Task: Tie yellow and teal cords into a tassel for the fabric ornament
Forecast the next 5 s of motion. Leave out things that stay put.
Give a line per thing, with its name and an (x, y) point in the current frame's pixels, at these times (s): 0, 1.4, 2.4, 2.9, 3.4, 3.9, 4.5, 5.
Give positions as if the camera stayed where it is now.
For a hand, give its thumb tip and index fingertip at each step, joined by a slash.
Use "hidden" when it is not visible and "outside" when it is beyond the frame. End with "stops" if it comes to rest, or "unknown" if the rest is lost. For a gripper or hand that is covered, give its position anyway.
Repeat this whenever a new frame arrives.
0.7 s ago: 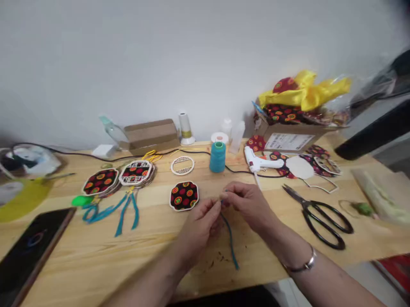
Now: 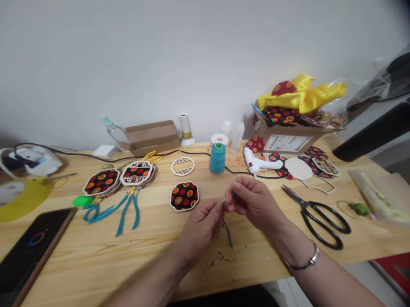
teal cord bundle: (227, 229) (221, 231) (213, 255) (211, 257) (211, 258) (211, 251) (210, 250) (207, 246)
large black scissors: (312, 212) (312, 212) (312, 212) (312, 212) (312, 212) (309, 209) (305, 213) (265, 215)
left hand: (223, 202)/(229, 214) (225, 208)/(229, 214) (226, 207)/(227, 219) (230, 214)/(230, 226) (231, 213)/(234, 221) (221, 204)/(223, 209) (218, 202)/(222, 205) (213, 197)/(217, 201)
right hand: (231, 183)/(231, 196) (223, 268)/(219, 276) (242, 237)/(233, 241) (234, 214)/(222, 220) (236, 207)/(229, 213) (310, 209)/(314, 203) (312, 224)/(307, 211) (266, 219)/(252, 223)

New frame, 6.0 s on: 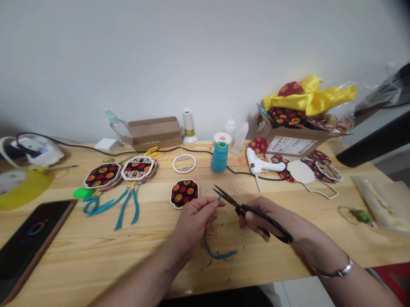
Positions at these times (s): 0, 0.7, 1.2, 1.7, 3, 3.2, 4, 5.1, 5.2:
large black scissors: (251, 214) (249, 214) (253, 268) (314, 212) (318, 212) stops
left hand: (221, 201)/(224, 205) (221, 201)/(224, 205) (209, 191)/(211, 195) (210, 193)/(212, 198) (213, 193)/(216, 199) stops
right hand: (243, 214)/(245, 228) (239, 217)/(245, 229) (266, 286)/(268, 273) (312, 213)/(334, 233) (230, 187)/(229, 192) (225, 194)/(224, 199) (220, 212)/(218, 214) stops

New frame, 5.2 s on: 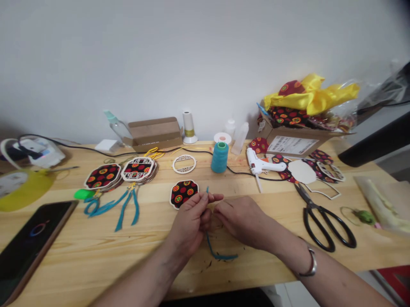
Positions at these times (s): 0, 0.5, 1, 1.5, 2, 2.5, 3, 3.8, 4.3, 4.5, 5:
teal cord bundle: (209, 245) (210, 245) (210, 246) (227, 195) (247, 184) (232, 216) (229, 203) (219, 228) (244, 234) (260, 238) (237, 230)
left hand: (212, 193)/(217, 198) (219, 200)/(221, 212) (223, 202)/(222, 218) (221, 201)/(224, 206) (213, 198)/(215, 190) (228, 210)/(242, 223) (228, 221)/(229, 220) (225, 204)/(226, 209) (217, 198)/(221, 201) (212, 194)/(206, 183) (229, 210)/(245, 209)
right hand: (219, 215)/(220, 218) (219, 201)/(215, 194) (221, 197)/(223, 200) (257, 164)/(255, 169) (292, 148)/(295, 158) (247, 183)/(250, 189) (224, 237)/(213, 248) outside unknown

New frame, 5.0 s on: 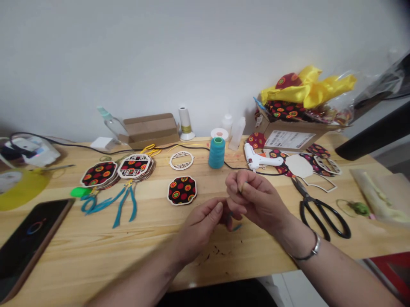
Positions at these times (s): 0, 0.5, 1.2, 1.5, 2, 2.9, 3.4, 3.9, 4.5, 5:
teal cord bundle: (232, 223) (226, 201) (215, 188) (209, 184) (204, 195) (207, 211) (207, 217) (207, 212) (208, 211) (208, 214)
left hand: (224, 204)/(240, 202) (227, 205)/(232, 208) (214, 194)/(215, 199) (208, 190)/(211, 190) (200, 186)/(206, 183) (212, 193)/(213, 197) (217, 196)/(218, 205) (212, 192)/(216, 202) (214, 193)/(219, 205) (216, 195)/(221, 203)
right hand: (241, 185)/(247, 192) (240, 170)/(242, 176) (240, 165)/(240, 170) (231, 176)/(235, 177) (215, 213)/(212, 215) (220, 194)/(217, 193) (216, 200)/(212, 200) (215, 203)/(212, 197) (218, 200)/(217, 203) (220, 196)/(220, 201)

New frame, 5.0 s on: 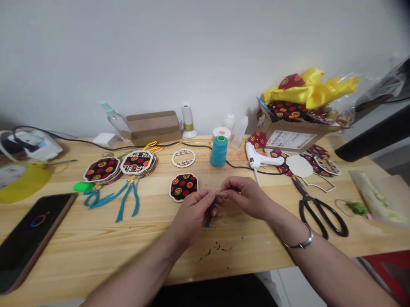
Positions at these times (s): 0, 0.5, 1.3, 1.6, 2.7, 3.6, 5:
teal cord bundle: (210, 211) (210, 215) (207, 203) (203, 201) (205, 206) (204, 202) (214, 197)
left hand: (219, 192)/(224, 200) (221, 194)/(225, 203) (211, 187)/(211, 198) (202, 185)/(203, 194) (203, 189)/(205, 200) (203, 185)/(202, 194) (216, 191)/(218, 201)
right hand: (222, 193)/(222, 198) (222, 191)/(223, 197) (230, 155)/(218, 177) (244, 119)/(214, 147) (220, 159)/(209, 183) (269, 223)/(244, 194) (222, 188)/(217, 195)

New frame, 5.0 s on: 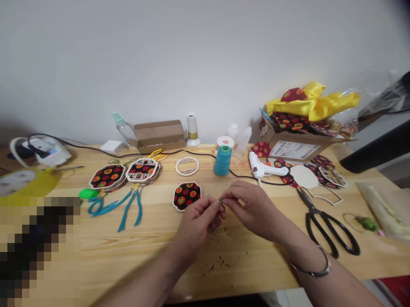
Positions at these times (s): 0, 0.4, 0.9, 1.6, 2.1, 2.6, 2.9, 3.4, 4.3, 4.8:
teal cord bundle: (219, 208) (227, 194) (230, 198) (220, 220) (219, 202) (218, 200) (217, 204) (219, 201) (217, 208) (229, 220)
left hand: (221, 201)/(223, 212) (220, 202)/(223, 212) (207, 196)/(210, 181) (226, 204)/(232, 213) (223, 203)/(225, 208) (219, 198)/(217, 205) (218, 198)/(220, 207) (220, 199)/(223, 208) (222, 208)/(228, 217) (229, 225)/(238, 235)
right hand: (227, 199)/(222, 205) (241, 182)/(237, 187) (240, 188)/(235, 194) (227, 196)/(224, 200) (226, 197)/(223, 203) (224, 196)/(222, 202) (224, 195)/(222, 203) (225, 195)/(223, 202) (217, 202)/(207, 205) (171, 160)/(170, 163)

